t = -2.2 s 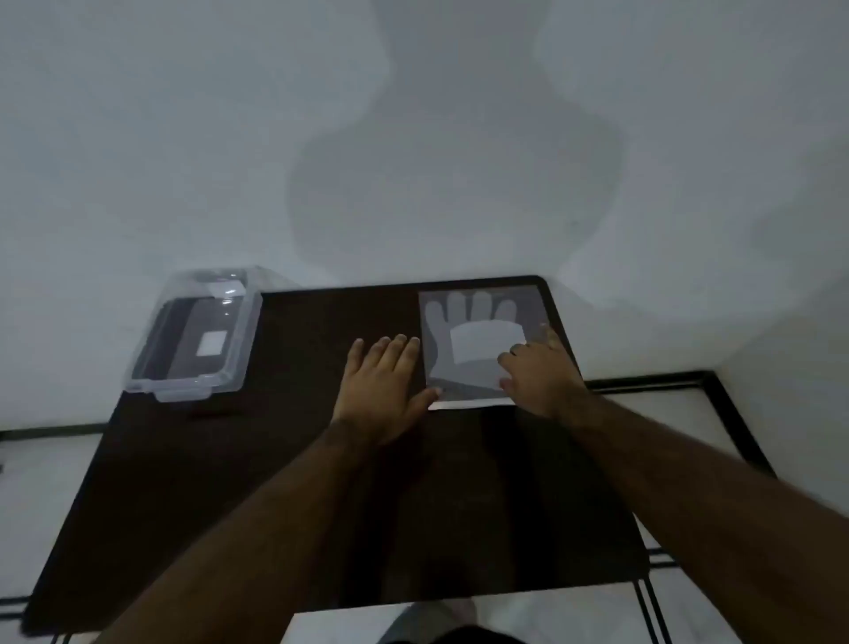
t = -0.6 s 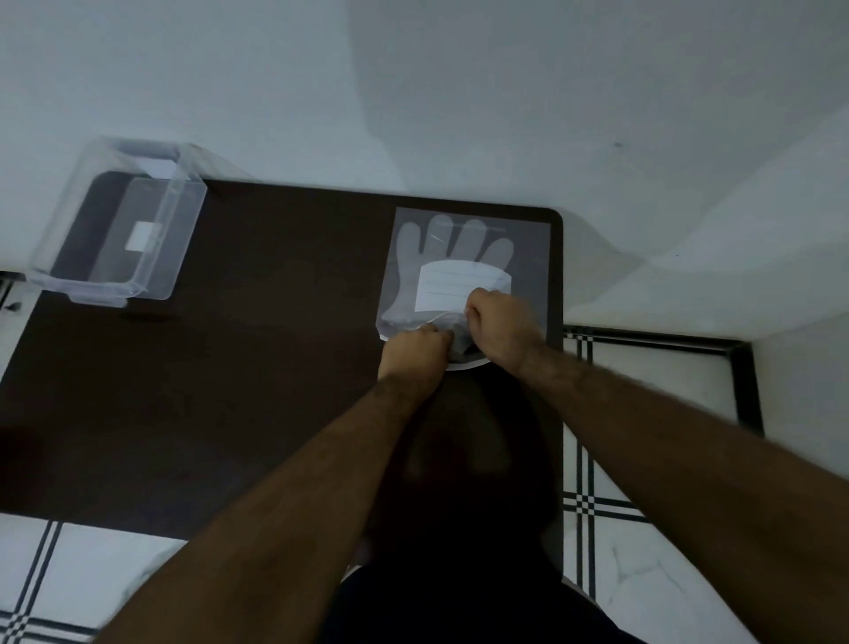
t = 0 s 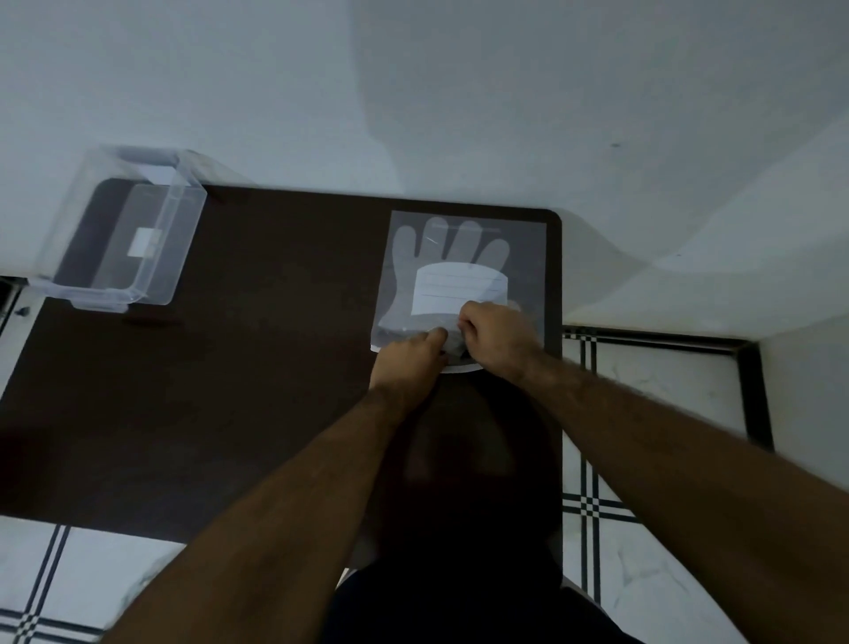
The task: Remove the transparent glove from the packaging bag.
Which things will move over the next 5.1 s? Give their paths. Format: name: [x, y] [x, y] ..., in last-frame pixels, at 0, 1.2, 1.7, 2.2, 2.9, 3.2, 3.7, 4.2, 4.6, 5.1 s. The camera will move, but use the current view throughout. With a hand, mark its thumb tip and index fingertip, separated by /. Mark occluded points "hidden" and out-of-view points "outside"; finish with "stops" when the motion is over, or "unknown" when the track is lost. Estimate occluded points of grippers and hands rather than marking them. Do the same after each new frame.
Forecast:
transparent plastic glove: [444, 287] [444, 287] [443, 289] [448, 284] [440, 288] [443, 313] [449, 418] [422, 457] [412, 474] [412, 480]
transparent plastic glove: hidden hidden hidden hidden hidden hidden [454, 429] [419, 472] [405, 493] [404, 499]
left hand: [448, 350]/[438, 341] [441, 351]/[442, 344] [442, 346]/[442, 346] [446, 341]/[446, 330] [439, 357]/[446, 343] [447, 378]/[452, 364] [434, 493]/[438, 483] [388, 561]/[400, 543] [371, 580]/[375, 555] [331, 560]/[338, 532]
right hand: [461, 322]/[465, 330] [462, 324]/[463, 321] [466, 320]/[467, 320] [462, 317]/[463, 319] [454, 289]/[460, 283] [447, 297]/[459, 279] [435, 316]/[456, 274] [407, 472]/[416, 449] [389, 515]/[406, 481] [373, 539]/[386, 504]

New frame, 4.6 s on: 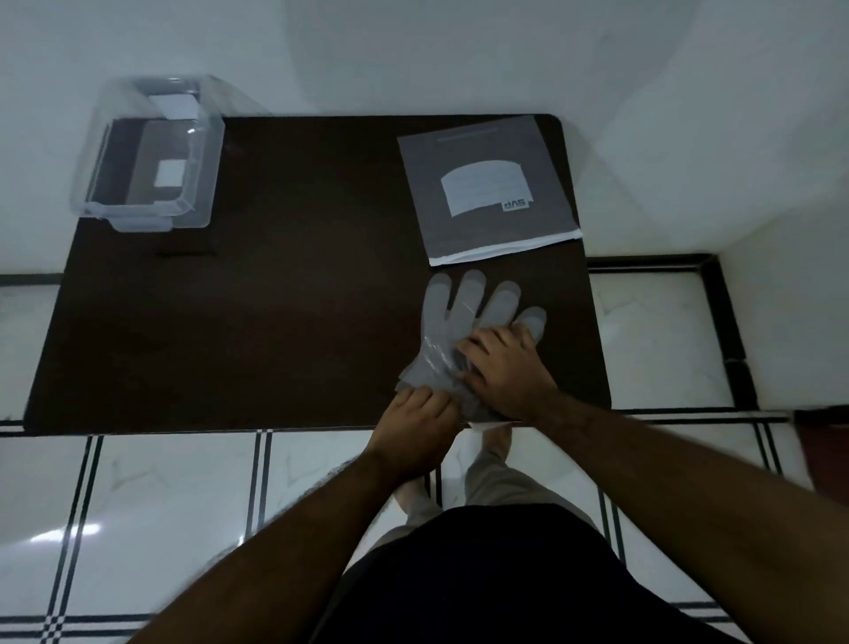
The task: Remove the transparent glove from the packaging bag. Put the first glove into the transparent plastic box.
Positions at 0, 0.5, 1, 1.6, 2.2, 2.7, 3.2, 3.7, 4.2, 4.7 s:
transparent plastic glove: [467, 348] [468, 353] [471, 357] [473, 357] [476, 352] [485, 353] [471, 346] [497, 352] [492, 324] [460, 210]
transparent plastic glove: [470, 352] [470, 353] [477, 353] [477, 355] [478, 351] [482, 356] [469, 356] [451, 368] [455, 362] [454, 347]
left hand: [453, 427]/[451, 411] [414, 417]/[413, 397] [409, 408]/[411, 396] [398, 390]/[407, 386] [434, 381]/[439, 377] [445, 376]/[448, 371] [427, 367]/[427, 362] [414, 370]/[402, 327] [439, 355]/[436, 321] [403, 172]/[404, 86]
right hand: [460, 369]/[466, 348] [451, 389]/[453, 367] [433, 421]/[442, 387] [425, 400]/[426, 387] [440, 370]/[438, 376] [455, 368]/[457, 366] [460, 354]/[462, 346] [485, 294]/[485, 278] [476, 269]/[471, 256] [403, 108]/[415, 56]

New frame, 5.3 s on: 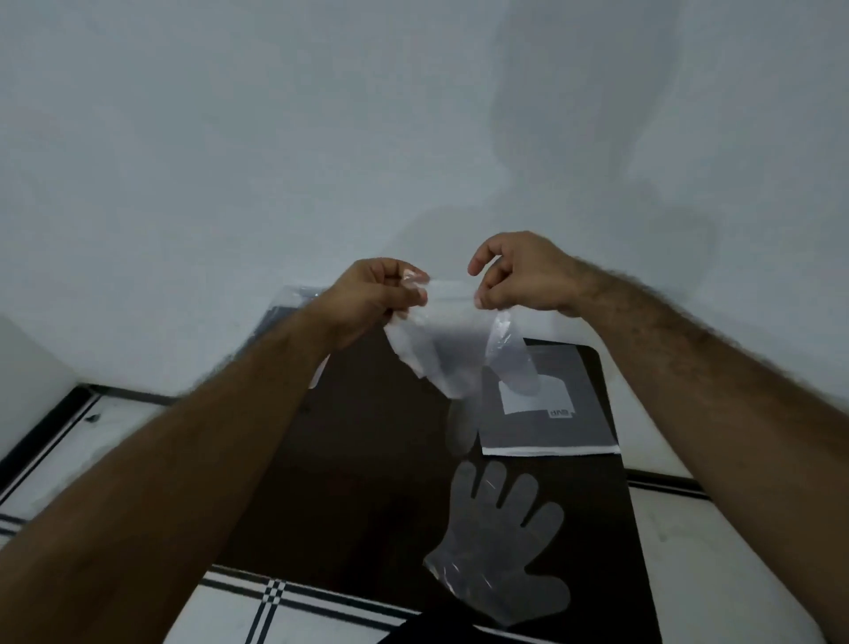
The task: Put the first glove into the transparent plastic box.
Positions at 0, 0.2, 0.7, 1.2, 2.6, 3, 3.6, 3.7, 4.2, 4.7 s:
transparent plastic glove: [459, 339] [430, 325] [332, 279] [293, 229] [279, 327] [287, 336] [309, 335] [307, 336] [302, 338] [301, 342]
left hand: [420, 303]/[424, 287] [378, 282]/[375, 287] [283, 236]/[279, 235] [245, 202]/[240, 199] [242, 345]/[251, 340] [266, 348]/[270, 351] [286, 340]/[296, 334] [287, 342]/[297, 336] [272, 362]/[278, 359] [267, 356]/[273, 352]
right hand: [482, 305]/[476, 277] [459, 288]/[454, 270] [349, 240]/[345, 240] [297, 184]/[297, 187] [290, 338]/[293, 341] [274, 339]/[295, 353] [294, 339]/[308, 343] [301, 335]/[307, 333] [302, 360]/[311, 350] [298, 371]/[307, 364]

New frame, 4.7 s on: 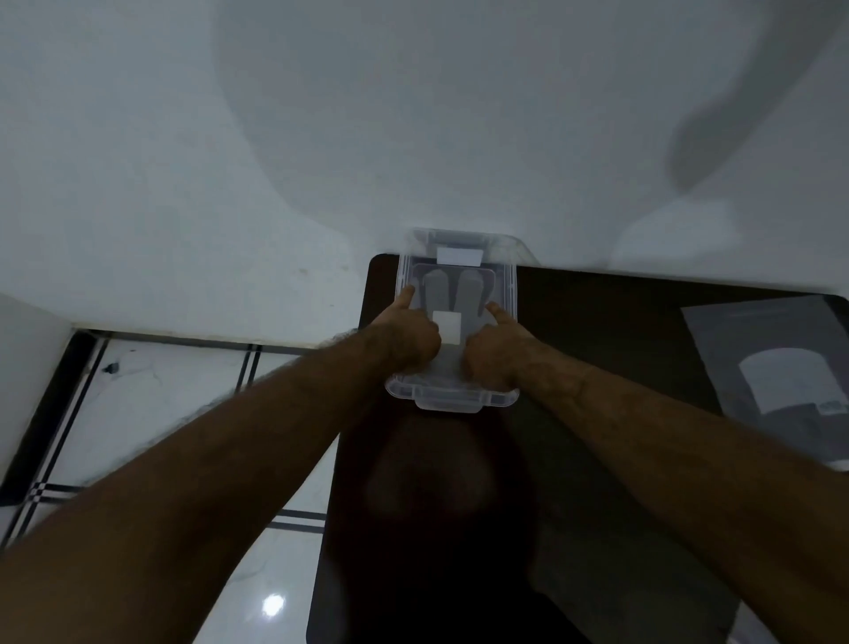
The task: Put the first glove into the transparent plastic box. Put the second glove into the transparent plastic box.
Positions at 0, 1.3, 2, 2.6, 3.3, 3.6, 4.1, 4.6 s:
transparent plastic glove: [749, 627] [749, 627] outside outside [472, 281] [472, 251] [457, 297] [455, 320]
left hand: [412, 356]/[413, 345] [649, 551]/[647, 540] outside [719, 507]/[731, 515] [426, 249]/[435, 249] [433, 211]/[441, 208] [418, 325]/[427, 316] [412, 337]/[425, 338]
right hand: [470, 380]/[468, 359] [734, 597]/[707, 571] outside outside [497, 247]/[496, 217] [509, 226]/[504, 211] [504, 335]/[495, 332] [488, 369]/[478, 359]

